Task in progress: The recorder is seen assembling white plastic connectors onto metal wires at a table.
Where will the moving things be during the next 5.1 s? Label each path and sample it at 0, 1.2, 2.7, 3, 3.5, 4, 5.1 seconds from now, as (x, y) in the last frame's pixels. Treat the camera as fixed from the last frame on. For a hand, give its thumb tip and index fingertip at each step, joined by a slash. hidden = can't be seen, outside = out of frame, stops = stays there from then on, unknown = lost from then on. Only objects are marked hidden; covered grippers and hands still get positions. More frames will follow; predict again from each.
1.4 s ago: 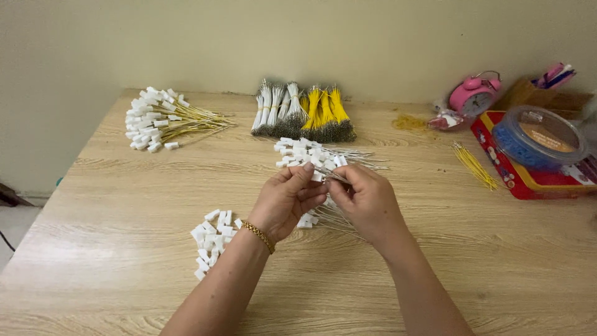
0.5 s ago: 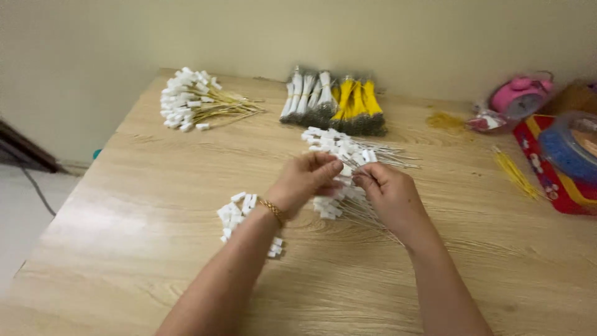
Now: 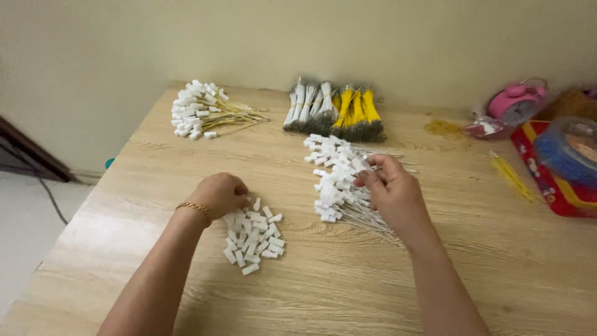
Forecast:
bunch of white wires: (373, 172) (376, 179) (378, 177) (380, 176) (369, 181) (379, 178) (386, 171)
left hand: (245, 204)/(244, 199) (347, 174)/(350, 174) (338, 167)/(344, 166) (338, 167)/(344, 167) (345, 171)/(346, 173) (267, 202)/(266, 189) (337, 153)/(340, 148)
right hand: (363, 173)/(364, 164) (364, 186)/(360, 180) (367, 184)/(363, 183) (371, 181)/(365, 180) (359, 187)/(357, 185) (375, 179)/(365, 179) (370, 174)/(367, 169)

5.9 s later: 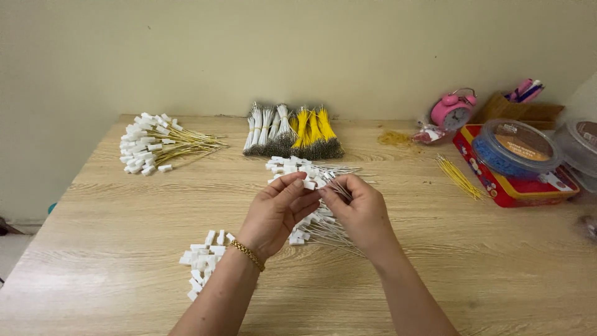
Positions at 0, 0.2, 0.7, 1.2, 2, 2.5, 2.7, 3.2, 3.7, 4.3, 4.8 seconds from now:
bunch of white wires: (341, 190) (340, 192) (332, 191) (328, 196) (334, 190) (334, 193) (337, 191) (338, 193) (336, 195) (326, 200) (328, 195)
left hand: (297, 182)/(302, 175) (297, 180)/(302, 175) (304, 185)/(306, 180) (219, 223)/(216, 211) (296, 186)/(295, 174) (309, 190)/(310, 185) (312, 194)/(314, 191) (297, 184)/(307, 183) (299, 186)/(302, 186) (301, 192)/(302, 192) (232, 242)/(235, 228)
right hand: (324, 193)/(324, 192) (326, 192)/(321, 192) (322, 195)/(320, 199) (320, 199)/(319, 204) (321, 196)/(321, 194) (320, 198)/(318, 193) (321, 200)/(321, 193) (325, 202)/(320, 196) (326, 201)/(320, 199) (319, 203)/(319, 207) (324, 199)/(317, 203)

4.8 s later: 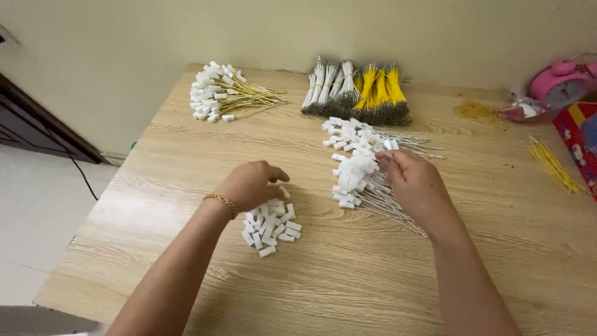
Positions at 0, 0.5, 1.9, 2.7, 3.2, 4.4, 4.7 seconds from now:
bunch of white wires: (392, 161) (401, 153) (406, 154) (384, 156) (395, 154) stops
left hand: (282, 195)/(286, 182) (296, 173)/(294, 169) (361, 142)/(358, 129) (362, 143)/(357, 132) (364, 148)/(357, 138) (314, 154)/(313, 150) (369, 150)/(368, 141)
right hand: (386, 165)/(376, 168) (381, 156)/(378, 151) (391, 154)/(386, 155) (371, 160)/(371, 155) (384, 153)/(378, 156) (389, 158)/(381, 150) (386, 157)/(388, 152)

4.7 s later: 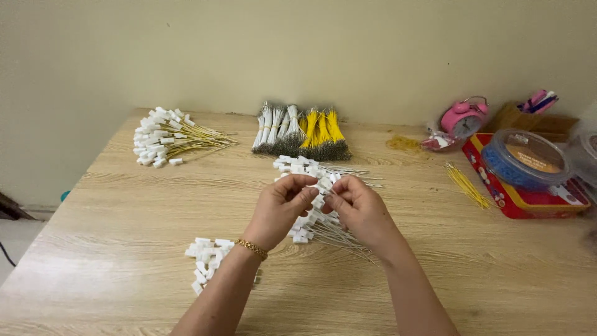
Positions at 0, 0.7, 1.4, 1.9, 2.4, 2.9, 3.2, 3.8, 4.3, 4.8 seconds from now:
bunch of white wires: (340, 195) (346, 195) (339, 197) (335, 198) (335, 201) (341, 197) (336, 199) (339, 197) (342, 203) (341, 208)
white plastic connector: hidden hidden hidden hidden hidden hidden hidden (261, 194) (303, 192) (300, 198)
left hand: (315, 190)/(313, 181) (310, 192)/(311, 180) (306, 190)/(308, 180) (310, 193)/(311, 187) (235, 229)/(237, 215) (249, 260)/(246, 253) (242, 263)/(241, 251) (264, 192)/(262, 190) (288, 176)/(301, 184) (287, 178)/(297, 193)
right hand: (329, 196)/(331, 190) (329, 197)/(329, 191) (329, 201)/(322, 196) (323, 201)/(323, 200) (331, 203)/(325, 201) (329, 202)/(323, 194) (326, 202)/(322, 197) (323, 199)/(323, 196) (324, 200)/(325, 201) (327, 203)/(328, 206)

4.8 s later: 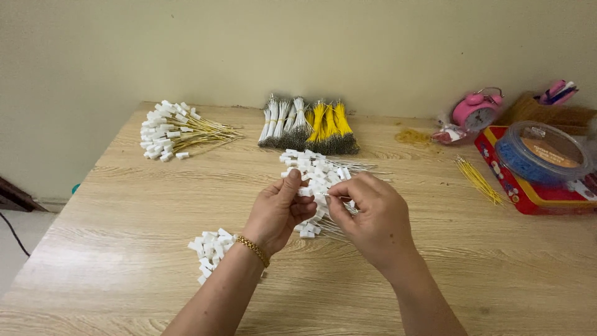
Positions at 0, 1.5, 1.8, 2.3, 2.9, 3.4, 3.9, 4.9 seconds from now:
bunch of white wires: (347, 203) (329, 205) (325, 230) hidden hidden hidden hidden hidden
pile of loose white connectors: (217, 253) (217, 253) (217, 253) (194, 240) (182, 235) stops
banded bundle of yellow wires: (341, 120) (341, 120) (341, 120) (341, 120) (340, 121) (353, 104) (359, 101) (360, 118)
left hand: (292, 171)/(303, 187) (296, 172)/(302, 190) (283, 260)/(277, 224) (245, 253)/(246, 231) (338, 241)/(353, 231) (339, 250)/(351, 235) (322, 146)/(331, 137) (343, 129)/(346, 128)
right hand: (333, 197)/(333, 201) (319, 197)/(318, 201) (313, 207)/(318, 185) (312, 216)/(323, 183) (338, 114)/(345, 123) (353, 99)/(351, 102) (354, 98)/(356, 97) (349, 123)/(358, 111)

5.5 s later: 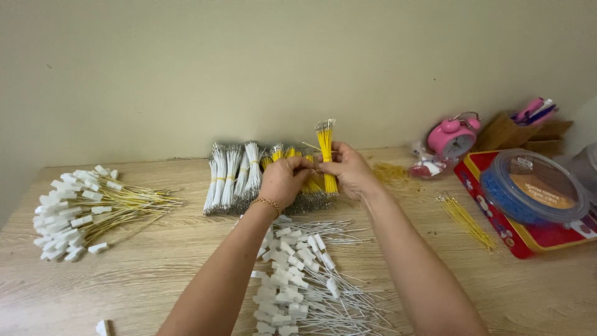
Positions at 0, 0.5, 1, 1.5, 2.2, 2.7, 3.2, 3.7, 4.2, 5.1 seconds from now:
banded bundle of yellow wires: (327, 160) (340, 139) (338, 195) outside outside outside outside outside outside outside
left hand: (306, 174)/(311, 171) (308, 181)/(312, 180) (330, 198)/(324, 175) outside/(251, 276) outside outside outside outside outside outside
right hand: (314, 166)/(323, 145) (327, 146)/(338, 126) (331, 193)/(326, 174) outside/(315, 331) outside outside outside outside outside outside

